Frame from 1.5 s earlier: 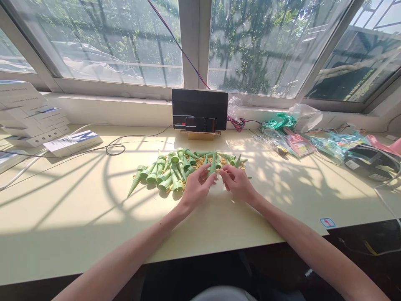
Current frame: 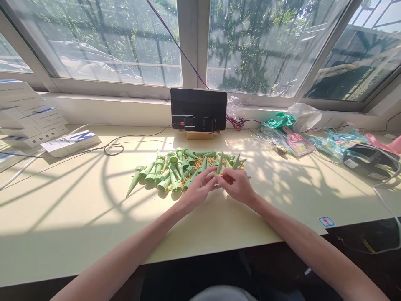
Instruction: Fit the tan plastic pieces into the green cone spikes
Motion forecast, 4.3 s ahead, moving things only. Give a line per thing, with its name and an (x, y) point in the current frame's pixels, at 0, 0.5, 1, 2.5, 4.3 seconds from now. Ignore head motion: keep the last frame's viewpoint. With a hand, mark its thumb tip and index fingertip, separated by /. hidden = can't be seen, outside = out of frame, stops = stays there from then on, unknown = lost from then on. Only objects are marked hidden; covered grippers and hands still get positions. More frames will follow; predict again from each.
green cone spike: (219, 166) (216, 167) (216, 181) (216, 185) (216, 185)
small tan plastic piece: (220, 176) (218, 174) (221, 185) hidden hidden
left hand: (220, 177)/(222, 168) (219, 179)/(216, 168) (218, 188)/(219, 173) (212, 181)/(208, 192) (215, 180)/(211, 190)
right hand: (217, 177)/(228, 185) (218, 174)/(228, 184) (229, 162)/(227, 175) (214, 170)/(211, 171) (213, 168)/(209, 166)

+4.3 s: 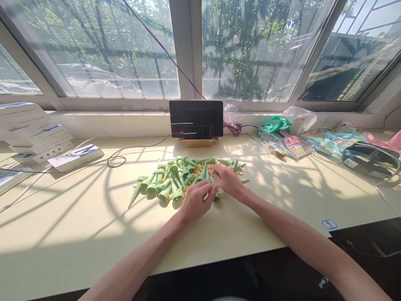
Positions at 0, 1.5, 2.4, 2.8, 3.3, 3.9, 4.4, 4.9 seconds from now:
small tan plastic piece: hidden (207, 173) (209, 171) (208, 172) (218, 164) (214, 167) (215, 168) (225, 175)
left hand: (215, 186)/(212, 197) (209, 178)/(209, 175) (211, 177)/(210, 176) (209, 177)/(210, 174) (210, 179)/(209, 175) (209, 179)/(209, 176) (209, 179)/(210, 177) (216, 184)/(217, 182)
right hand: (214, 174)/(210, 173) (209, 175)/(209, 174) (212, 170)/(210, 169) (209, 173)/(208, 174) (219, 164)/(216, 167) (216, 168)/(212, 170) (218, 170)/(213, 171) (228, 174)/(226, 177)

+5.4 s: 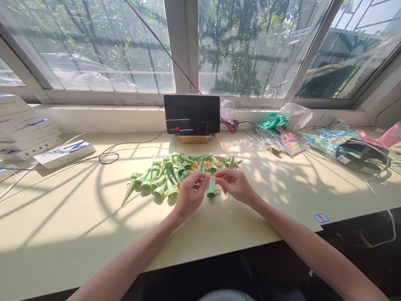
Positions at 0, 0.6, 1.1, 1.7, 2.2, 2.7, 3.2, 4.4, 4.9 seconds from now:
green cone spike: (211, 188) (211, 188) (210, 189) (207, 187) (208, 177) (205, 171) stops
small tan plastic piece: (212, 177) (221, 169) (220, 168) (219, 168) (222, 165) (220, 168) (219, 170) (213, 176) (212, 177)
left hand: (210, 177)/(210, 184) (215, 187)/(213, 188) (216, 190)/(219, 186) (210, 185)/(218, 184) (209, 174)/(213, 171) (209, 173)/(205, 164) (210, 175)/(208, 171) (213, 178)/(211, 174) (214, 176)/(211, 176)
right hand: (214, 180)/(214, 180) (222, 170)/(224, 171) (220, 171)/(223, 169) (221, 170)/(222, 170) (224, 166)/(223, 169) (222, 170)/(221, 170) (219, 172)/(220, 171) (216, 179)/(216, 177) (215, 180)/(215, 179)

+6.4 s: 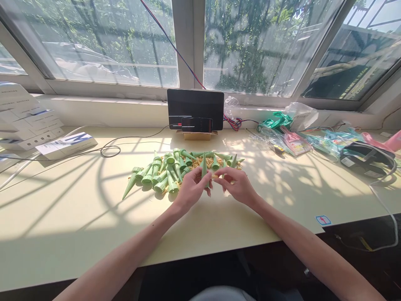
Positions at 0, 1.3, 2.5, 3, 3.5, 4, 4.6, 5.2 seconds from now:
right hand: (215, 180)/(215, 178) (214, 178)/(216, 180) (214, 181)/(215, 183) (216, 178)/(220, 188) (214, 182)/(217, 181) (216, 179)/(218, 187) (218, 177)/(222, 188) (215, 180)/(218, 184)

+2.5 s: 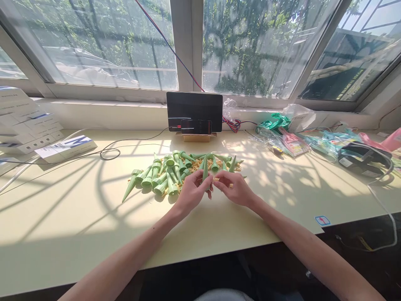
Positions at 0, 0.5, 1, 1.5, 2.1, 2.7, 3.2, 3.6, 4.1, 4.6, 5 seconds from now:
right hand: (214, 182)/(215, 185) (216, 180)/(220, 190) (213, 184)/(216, 183) (215, 181)/(218, 188) (217, 179)/(221, 190) (215, 182)/(218, 185) (216, 180)/(221, 190) (214, 184)/(216, 181) stops

